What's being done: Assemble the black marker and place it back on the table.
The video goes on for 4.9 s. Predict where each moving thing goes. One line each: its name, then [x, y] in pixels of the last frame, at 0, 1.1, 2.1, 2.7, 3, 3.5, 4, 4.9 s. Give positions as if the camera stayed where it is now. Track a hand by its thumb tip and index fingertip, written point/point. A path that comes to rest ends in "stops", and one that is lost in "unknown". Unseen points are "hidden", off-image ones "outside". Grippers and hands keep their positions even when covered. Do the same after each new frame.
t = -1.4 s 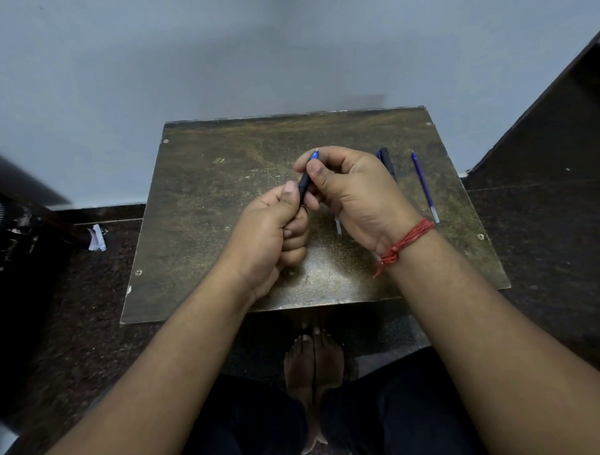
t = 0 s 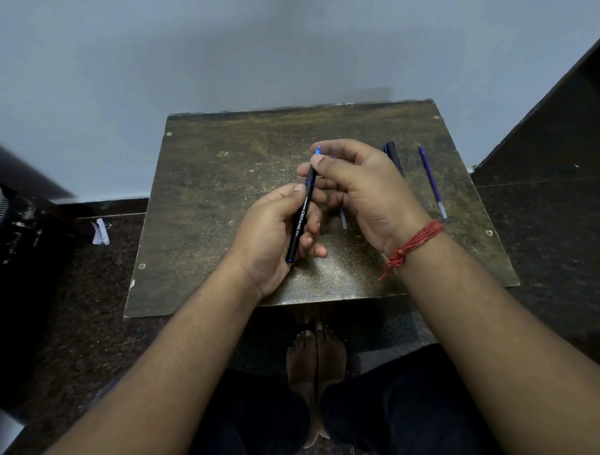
black pen grip with blue tip: [314, 166] [317, 166] [317, 167] [341, 148] [366, 133] [370, 169] [368, 172] [363, 181]
blue pen refill: hidden hidden hidden [323, 181] [325, 182] [297, 170] [309, 174] [408, 152]
left hand: [307, 188]/[326, 198] [309, 187]/[330, 200] [308, 188]/[327, 199] [313, 193]/[334, 204] [316, 195]/[337, 191] [291, 181]/[310, 177] [300, 188]/[321, 191] [311, 195]/[327, 200]
right hand: [313, 161]/[313, 154] [309, 168]/[319, 155] [322, 164]/[316, 152] [346, 143]/[341, 137] [371, 126]/[372, 120] [373, 161]/[377, 158] [315, 151]/[322, 170] [419, 116]/[407, 125]

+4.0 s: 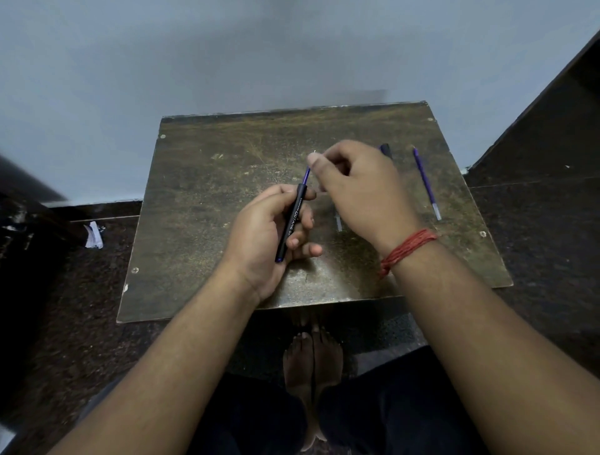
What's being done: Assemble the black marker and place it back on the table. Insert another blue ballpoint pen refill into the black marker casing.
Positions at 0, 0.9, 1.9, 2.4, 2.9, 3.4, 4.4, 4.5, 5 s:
black pen barrel: [291, 223] [302, 221] [296, 219] [296, 218] [290, 212] [285, 211] [258, 205] [259, 203] [294, 221]
blue pen refill: [306, 176] [404, 154] [373, 195] hidden hidden hidden [370, 191] stops
blue pen refill: [336, 194] [336, 194] [336, 194] [333, 170] [329, 166] [310, 178] [290, 208] [287, 207] [336, 152]
left hand: [297, 190]/[317, 193] [307, 198]/[324, 202] [303, 195]/[321, 199] [302, 193]/[320, 197] [295, 188]/[313, 190] [291, 187]/[309, 189] [257, 183]/[269, 178] [257, 182]/[270, 178] [298, 190]/[316, 195]
right hand: [311, 153]/[318, 172] [414, 118]/[403, 126] [371, 152]/[374, 158] [319, 166]/[334, 161] [325, 169]/[345, 160] [318, 179]/[332, 181] [300, 202]/[303, 196] [298, 202]/[302, 197] [338, 142]/[342, 137]

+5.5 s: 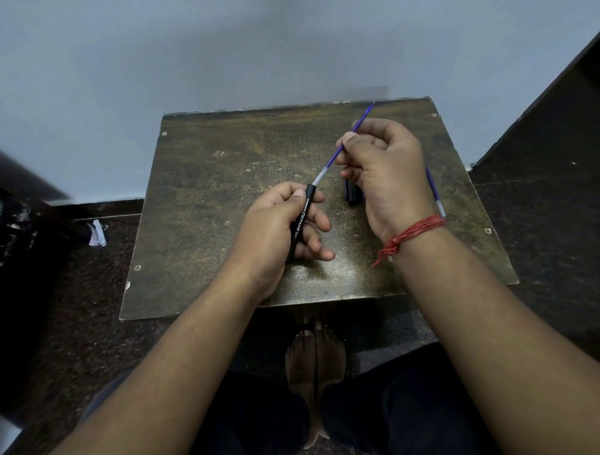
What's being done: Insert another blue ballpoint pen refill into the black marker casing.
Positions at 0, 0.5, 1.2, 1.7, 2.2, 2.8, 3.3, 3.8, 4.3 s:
black pen grip with blue tip: [359, 180] [359, 180] [359, 180] [359, 180] [354, 178] [350, 135] [340, 138] [338, 141] [311, 165]
blue pen refill: [343, 144] [309, 154] [307, 170] [304, 168] [301, 167] [319, 173] [320, 175] [320, 176] hidden
left hand: [305, 190]/[324, 198] [298, 187]/[317, 190] [298, 185]/[318, 193] [296, 186]/[314, 191] [295, 185]/[314, 190] [307, 190]/[324, 200] [309, 190]/[326, 202] [307, 191]/[324, 201] [299, 187]/[319, 198]
right hand: [346, 138]/[354, 129] [305, 164]/[307, 161] [313, 145]/[313, 159] [369, 158]/[378, 167] [362, 178]/[371, 192] [347, 135]/[358, 125] [337, 141]/[343, 129] [340, 149]/[332, 133] [312, 173]/[307, 159]

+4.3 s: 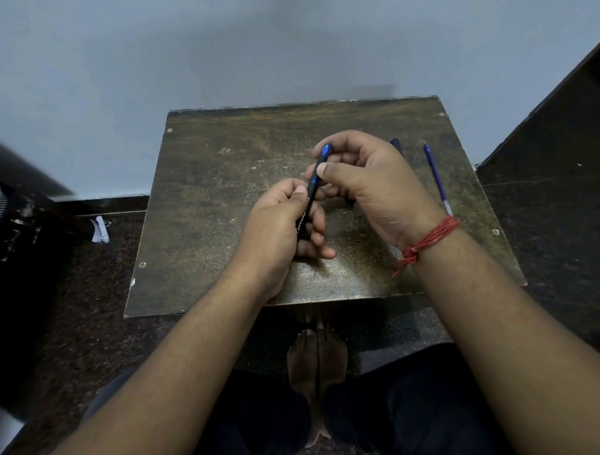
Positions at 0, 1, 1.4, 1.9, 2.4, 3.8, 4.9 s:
right hand: [319, 171]/[315, 157] [315, 158]/[325, 158] [312, 155]/[331, 162] [311, 154]/[316, 158] [314, 164]/[307, 154] [324, 153]/[316, 151] [314, 162]/[309, 159]

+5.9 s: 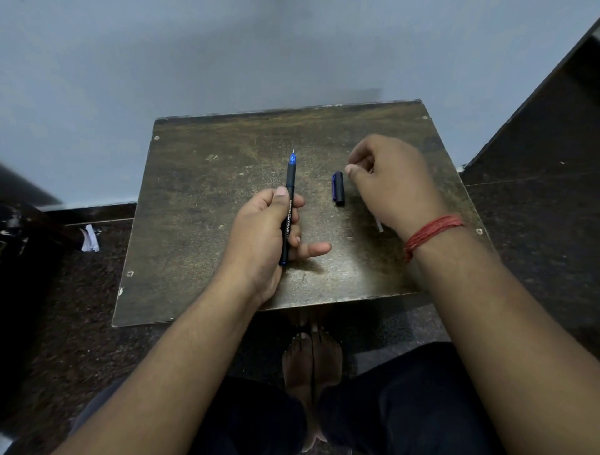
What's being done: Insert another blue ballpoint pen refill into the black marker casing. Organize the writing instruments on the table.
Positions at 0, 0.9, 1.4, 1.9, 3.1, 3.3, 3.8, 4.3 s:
black pen barrel: [286, 228] [287, 228] [301, 233] [299, 233] [295, 196] [293, 196] [277, 195] [272, 200]
black pen grip with blue tip: [292, 171] [293, 173] [317, 185] [316, 184] hidden hidden hidden hidden
black pen cap with blue clip: [337, 189] [329, 152] [322, 158] [327, 153] [301, 158] [298, 159] [278, 167] [270, 175]
left hand: [285, 187]/[306, 200] [287, 189]/[308, 201] [307, 195]/[324, 214] [307, 195]/[325, 213] [295, 190]/[307, 203] [298, 195]/[298, 196] [287, 195]/[283, 189] [279, 194]/[276, 197]
right hand: [348, 164]/[349, 163] [323, 159]/[325, 141] [320, 154]/[327, 147] [326, 151]/[328, 145] [295, 162]/[309, 148] [293, 165]/[305, 151] [289, 175]/[292, 164] [334, 159]/[335, 157]

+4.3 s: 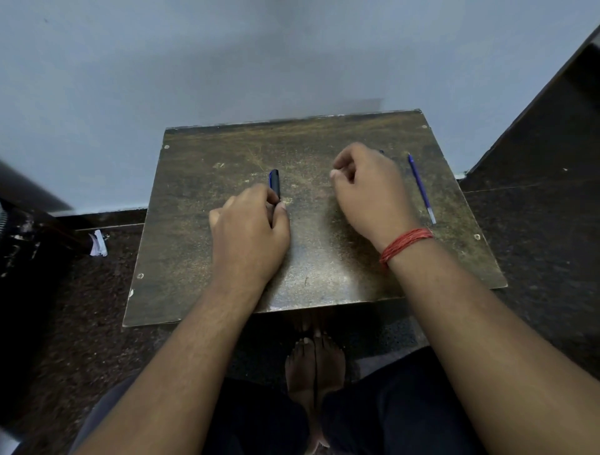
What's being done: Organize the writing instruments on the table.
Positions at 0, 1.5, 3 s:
black pen barrel: [276, 206] [278, 235] [278, 235]
blue pen refill: hidden [355, 174] [321, 177]
blue pen refill: [422, 189] [422, 189] [324, 177]
left hand: [282, 200]/[279, 203] [269, 192]/[254, 165] [280, 195]/[262, 166]
right hand: [335, 167]/[336, 165] [347, 167]/[352, 162] [334, 183]/[330, 177]

